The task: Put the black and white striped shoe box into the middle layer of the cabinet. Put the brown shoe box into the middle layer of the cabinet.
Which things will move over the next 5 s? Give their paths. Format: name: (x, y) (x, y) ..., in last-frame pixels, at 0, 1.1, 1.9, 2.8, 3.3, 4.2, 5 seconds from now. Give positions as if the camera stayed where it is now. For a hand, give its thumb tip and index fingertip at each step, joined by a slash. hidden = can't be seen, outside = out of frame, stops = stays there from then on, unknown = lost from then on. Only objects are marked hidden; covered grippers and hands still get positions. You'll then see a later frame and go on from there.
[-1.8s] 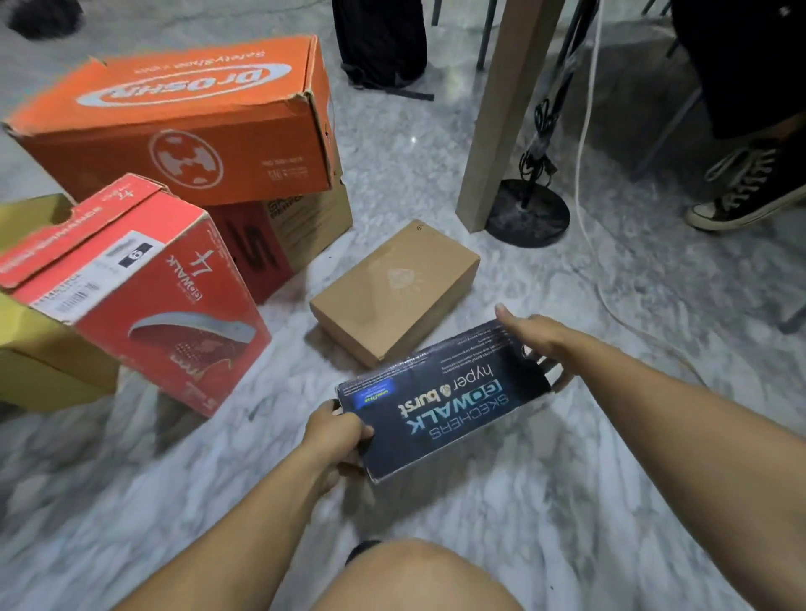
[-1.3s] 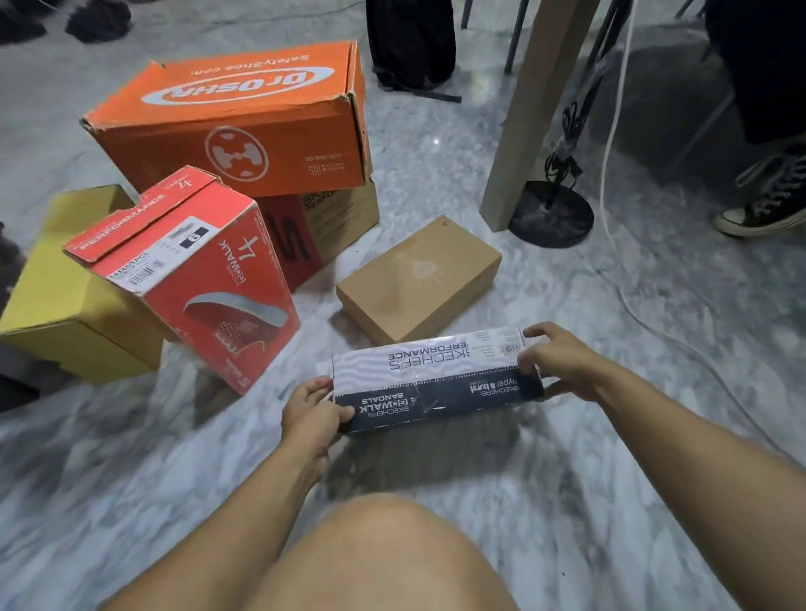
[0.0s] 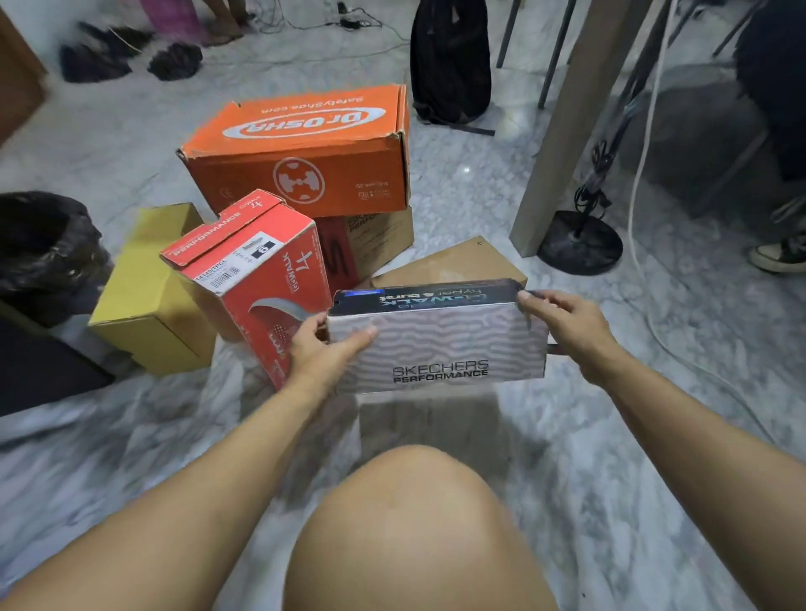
black and white striped Skechers shoe box: (438, 338) outside hidden hidden hidden hidden hidden
right hand: (518, 293)/(521, 301) outside unknown

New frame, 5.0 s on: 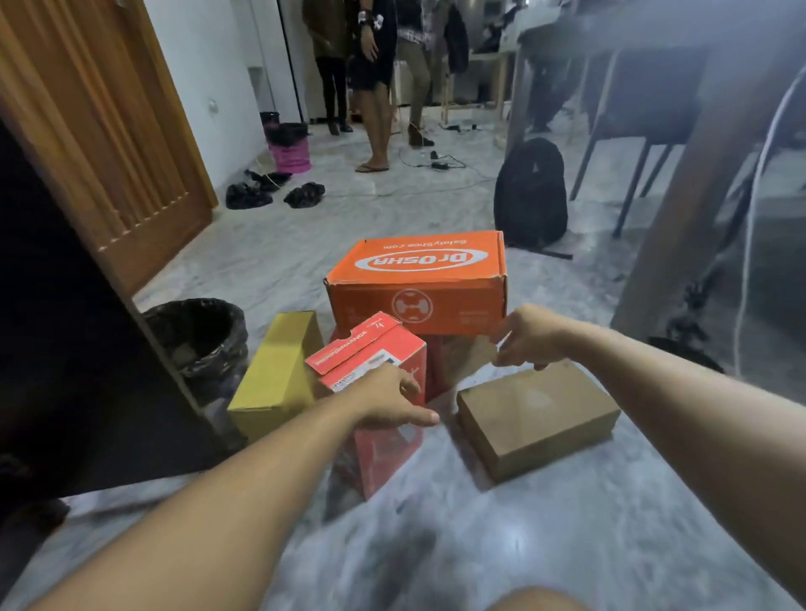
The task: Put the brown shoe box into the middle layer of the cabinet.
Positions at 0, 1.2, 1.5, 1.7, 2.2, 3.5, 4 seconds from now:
plain brown shoe box: (538, 416) (529, 417) (543, 419) (558, 403) (557, 360) outside hidden
left hand: (440, 418)/(419, 400) (507, 461)/(488, 427) (500, 439)/(484, 403) (505, 415)/(480, 379) (463, 343)/(446, 320) unknown
right hand: (502, 360)/(499, 354) (586, 444)/(599, 404) (594, 421)/(603, 398) (612, 398)/(621, 374) (639, 330)/(646, 309) outside unknown

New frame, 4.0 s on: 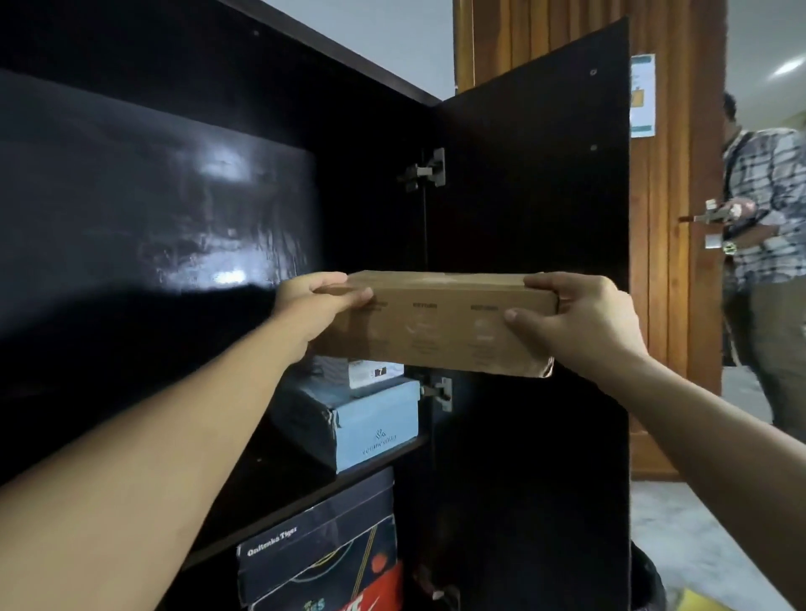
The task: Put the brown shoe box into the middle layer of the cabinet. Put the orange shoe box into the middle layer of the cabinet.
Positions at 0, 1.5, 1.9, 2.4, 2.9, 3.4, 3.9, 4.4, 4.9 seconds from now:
plain brown shoe box: (435, 322) (359, 309) stops
left hand: (375, 287)/(351, 273) (370, 315)/(330, 287) (364, 323)/(325, 290) (381, 344)/(340, 327) (640, 481)/(598, 448) outside outside outside outside
right hand: (507, 312)/(524, 277) (404, 366)/(400, 360) (398, 379)/(393, 363) (434, 374)/(438, 353) (677, 447)/(672, 437) outside outside outside outside

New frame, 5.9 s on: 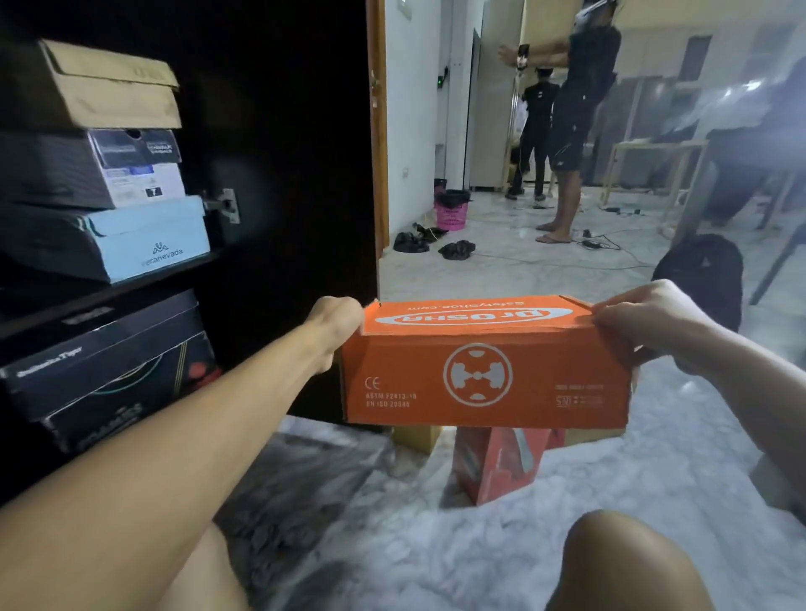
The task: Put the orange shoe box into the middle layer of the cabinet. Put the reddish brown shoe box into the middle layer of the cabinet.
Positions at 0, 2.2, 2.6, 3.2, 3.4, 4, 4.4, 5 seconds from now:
orange Dr.OSHA shoe box: (485, 364) outside outside outside outside outside hidden hidden
red GOwalk 4 shoe box: (500, 461) (500, 461) (500, 461) (500, 461) (500, 461) (500, 461) (500, 461) (509, 417)
right hand: (599, 323)/(593, 331) (45, 236)/(21, 227) (9, 260)/outside outside (4, 269)/outside (309, 269)/(310, 253) (511, 342)/(508, 331) (567, 371)/(566, 380)

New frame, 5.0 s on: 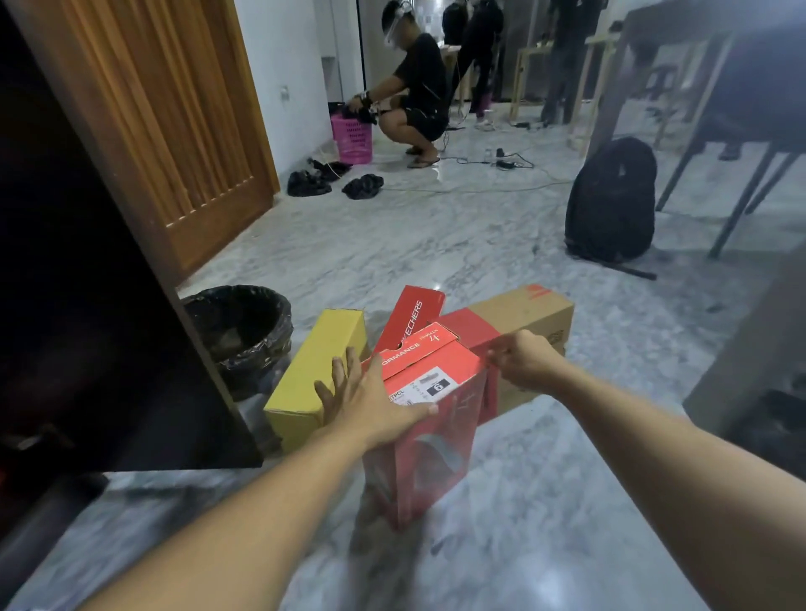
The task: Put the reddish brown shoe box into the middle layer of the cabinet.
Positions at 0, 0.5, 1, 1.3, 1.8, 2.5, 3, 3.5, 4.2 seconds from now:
red and brown Skechers shoe box: (506, 343) (506, 343) (506, 343) (506, 343) (507, 337) (534, 363) (579, 438) (577, 461) (702, 377)
red GOwalk 4 shoe box: (424, 422) (398, 408) (386, 403) (372, 393) stops
left hand: (438, 411)/(383, 345) (406, 407)/(382, 333) (413, 398)/(400, 330) (449, 394)/(458, 342) (501, 392)/(482, 346) (499, 378)/(473, 345) (509, 411)/(502, 385) (523, 473)/(495, 444) (555, 348)/(513, 319)
right hand: (492, 350)/(493, 360) (493, 356)/(484, 372) (469, 375)/(457, 341) (496, 389)/(476, 365) (527, 349)/(512, 335) (571, 337)/(596, 341) (613, 376)/(656, 380) (623, 446)/(647, 435) outside/(791, 267)

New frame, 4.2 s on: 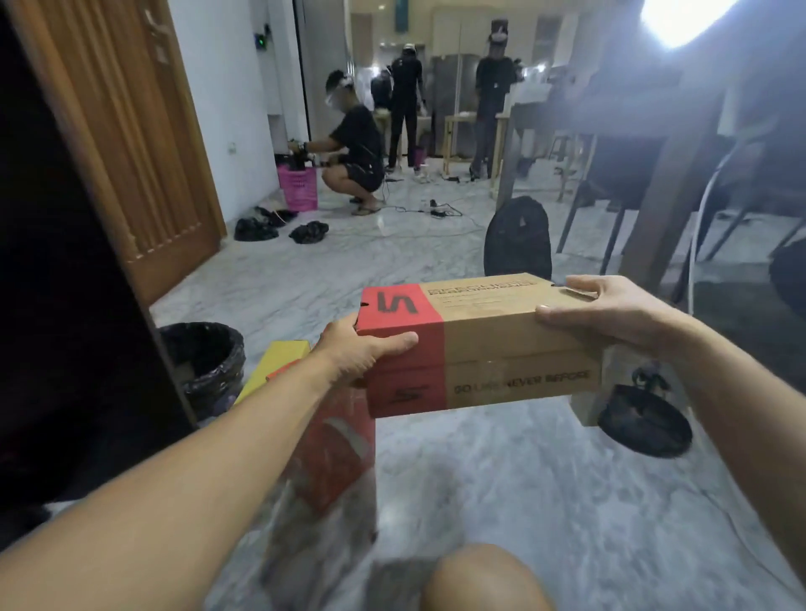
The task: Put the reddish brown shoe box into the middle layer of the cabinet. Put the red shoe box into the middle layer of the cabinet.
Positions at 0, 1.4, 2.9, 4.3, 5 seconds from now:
red GOwalk 4 shoe box: (327, 435) (327, 435) (327, 435) (327, 435) (327, 415)

